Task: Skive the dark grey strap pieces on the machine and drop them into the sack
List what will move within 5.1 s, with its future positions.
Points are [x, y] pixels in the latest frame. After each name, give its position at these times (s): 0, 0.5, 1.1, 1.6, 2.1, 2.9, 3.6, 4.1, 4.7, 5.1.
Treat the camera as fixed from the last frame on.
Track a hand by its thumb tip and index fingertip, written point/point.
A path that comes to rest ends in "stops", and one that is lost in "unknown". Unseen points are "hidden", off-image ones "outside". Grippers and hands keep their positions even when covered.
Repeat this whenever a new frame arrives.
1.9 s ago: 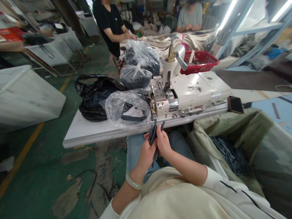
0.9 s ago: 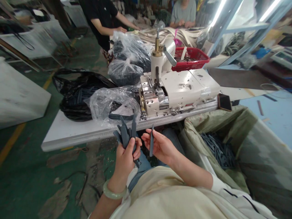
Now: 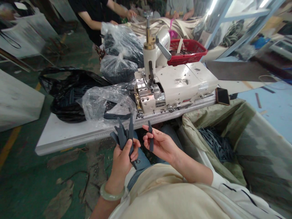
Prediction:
bundle of dark grey strap pieces: [124, 137] [122, 137] [119, 135] [118, 135] [136, 133] [140, 135] [129, 134] [131, 134] [143, 139] [137, 138]
dark grey strap piece: [151, 136] [149, 136] [155, 95] [157, 92] hidden hidden hidden hidden hidden hidden
dark grey strap piece: hidden hidden hidden hidden hidden [153, 131] [152, 93] hidden hidden hidden
left hand: [133, 140]/[136, 141] [131, 139]/[134, 140] [127, 137]/[130, 139] [125, 136]/[129, 138] [143, 135]/[143, 143] [148, 137]/[146, 138] [138, 135]/[138, 137] [140, 136]/[140, 138] [150, 140]/[151, 145] [144, 139]/[146, 141]
right hand: [152, 131]/[146, 126] [149, 133]/[146, 127] [155, 96]/[156, 102] [159, 91]/[160, 97] unknown

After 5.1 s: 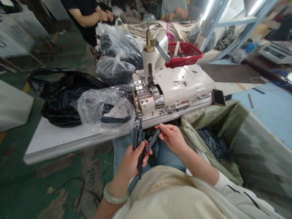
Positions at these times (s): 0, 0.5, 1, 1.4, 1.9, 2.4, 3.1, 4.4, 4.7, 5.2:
bundle of dark grey strap pieces: [138, 142] [138, 140] [138, 139] [130, 137] [131, 137] [151, 138] [133, 138] [121, 136] [128, 135] [119, 137]
dark grey strap piece: [153, 140] [155, 136] [154, 121] [151, 96] [185, 99] hidden hidden hidden hidden hidden
dark grey strap piece: hidden hidden hidden hidden hidden hidden [155, 136] [146, 141] [152, 144] [152, 97]
left hand: [146, 143]/[147, 144] [149, 144]/[146, 143] [147, 142]/[145, 142] [141, 140]/[139, 140] [141, 139]/[140, 140] [158, 143]/[154, 144] [145, 141]/[143, 141] [136, 136]/[135, 138] [141, 138]/[141, 140] [132, 135]/[131, 137]
right hand: [160, 125]/[156, 128] [155, 138]/[151, 132] [154, 121]/[152, 127] [151, 95]/[153, 102] [187, 99]/[183, 105] [164, 133]/[163, 127] [165, 127]/[165, 129] [165, 145]/[158, 133] [153, 136]/[148, 153] [151, 98]/[153, 105]

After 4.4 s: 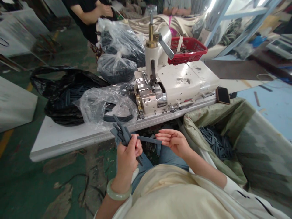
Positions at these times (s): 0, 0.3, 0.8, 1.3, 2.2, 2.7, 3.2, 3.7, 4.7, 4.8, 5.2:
bundle of dark grey strap pieces: [124, 135] [131, 135] [121, 136] [121, 135] [133, 135] [150, 138] [134, 142] [142, 142] [141, 139] [138, 138] [134, 138]
dark grey strap piece: [149, 140] [155, 143] [155, 95] [157, 94] [179, 121] hidden hidden hidden hidden hidden hidden
dark grey strap piece: hidden hidden hidden hidden hidden hidden [159, 135] [159, 136] [156, 106] [155, 97] [159, 92]
left hand: [139, 135]/[138, 138] [144, 137]/[144, 139] [134, 135]/[134, 136] [134, 134]/[134, 136] [145, 137]/[144, 138] [159, 143]/[158, 144] [146, 143]/[148, 144] [154, 146]/[149, 148] [152, 141]/[150, 146] [149, 140]/[148, 145] [145, 139]/[145, 144]
right hand: [168, 144]/[161, 132] [156, 136]/[151, 152] [154, 97]/[156, 103] [156, 93]/[157, 97] [184, 126]/[182, 118] [187, 130]/[184, 125] [164, 122]/[159, 124] [163, 133]/[157, 129] [155, 106]/[156, 113] [154, 98]/[157, 105] [160, 90]/[162, 96]

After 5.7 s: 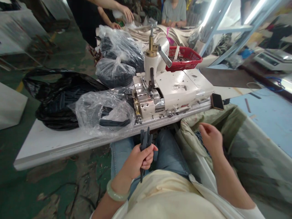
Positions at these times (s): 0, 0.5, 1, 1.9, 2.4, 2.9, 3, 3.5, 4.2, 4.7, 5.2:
bundle of dark grey strap pieces: [145, 144] [134, 153] [140, 150] [139, 148] [140, 146] [131, 144] [131, 144] [135, 144] [132, 151] [137, 150] [131, 145]
dark grey strap piece: hidden [149, 148] [154, 141] [155, 141] [155, 132] [151, 100] [152, 100] [212, 119] hidden hidden hidden
dark grey strap piece: hidden hidden hidden hidden hidden hidden hidden hidden [152, 141] [152, 141] [153, 103]
left hand: [154, 147]/[156, 151] [144, 154]/[147, 156] [151, 153]/[148, 156] [149, 152]/[147, 154] [149, 150]/[148, 151] [141, 145]/[143, 148] [141, 144]/[142, 147] [145, 146]/[147, 149] [143, 152]/[145, 155] [149, 152]/[144, 154] [142, 145]/[141, 151]
right hand: [199, 127]/[198, 126] [157, 131]/[154, 137] [159, 138]/[154, 134] [154, 135]/[158, 141] [155, 131]/[154, 137] [151, 99]/[153, 106] [151, 99]/[153, 105] [209, 118]/[208, 121] [159, 126]/[153, 131] [154, 137]/[150, 137] [153, 105]/[153, 111]

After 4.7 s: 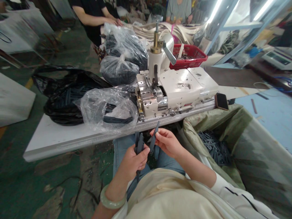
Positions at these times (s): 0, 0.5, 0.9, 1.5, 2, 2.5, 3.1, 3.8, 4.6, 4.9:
bundle of dark grey strap pieces: [139, 146] [133, 141] [130, 140] [142, 140] [140, 150] [139, 146] [143, 141] [125, 142] [123, 141] [130, 141]
dark grey strap piece: [154, 137] [156, 101] [155, 96] hidden hidden hidden hidden hidden hidden hidden
dark grey strap piece: hidden hidden hidden hidden [148, 154] [156, 139] [158, 160] [156, 135] [170, 98] hidden
left hand: [151, 148]/[146, 150] [144, 141]/[143, 147] [141, 140]/[140, 146] [151, 143]/[157, 142] [148, 151]/[153, 148] [149, 147]/[151, 147] [152, 145]/[153, 143] [135, 140]/[138, 138] [133, 139]/[135, 138] [139, 142]/[144, 140]
right hand: [156, 134]/[153, 133] [156, 102]/[156, 108] [156, 96]/[156, 102] [217, 125]/[220, 123] [152, 137]/[153, 143] [165, 130]/[165, 133] [165, 162]/[155, 166] [152, 126]/[150, 133] [170, 95]/[168, 101] [212, 122]/[219, 121]

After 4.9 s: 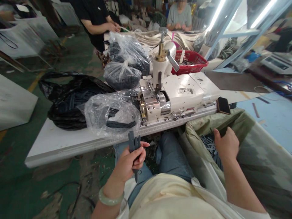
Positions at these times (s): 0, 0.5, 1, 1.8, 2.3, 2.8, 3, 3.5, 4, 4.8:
bundle of dark grey strap pieces: [134, 147] [142, 156] [144, 150] [136, 148] [136, 148] [135, 148] [136, 148] [152, 151] [140, 153] [145, 151]
dark grey strap piece: hidden [154, 150] [159, 143] [157, 129] [160, 109] [165, 102] [193, 109] hidden hidden hidden
dark grey strap piece: hidden hidden hidden hidden hidden hidden hidden hidden [157, 149] [163, 144]
left hand: [144, 147]/[148, 145] [153, 158]/[157, 155] [156, 153]/[157, 157] [147, 148]/[151, 148] [147, 149]/[151, 148] [146, 148]/[150, 148] [147, 149]/[151, 149] [163, 158]/[167, 156] [151, 155]/[159, 157] [158, 154]/[154, 160]
right hand: [216, 127]/[222, 126] [158, 135]/[152, 142] [168, 130]/[157, 135] [155, 124]/[153, 128] [158, 108]/[158, 114] [165, 99]/[165, 105] [196, 109]/[192, 113] [180, 139]/[177, 138] [165, 134]/[162, 138] [166, 142]/[161, 139]

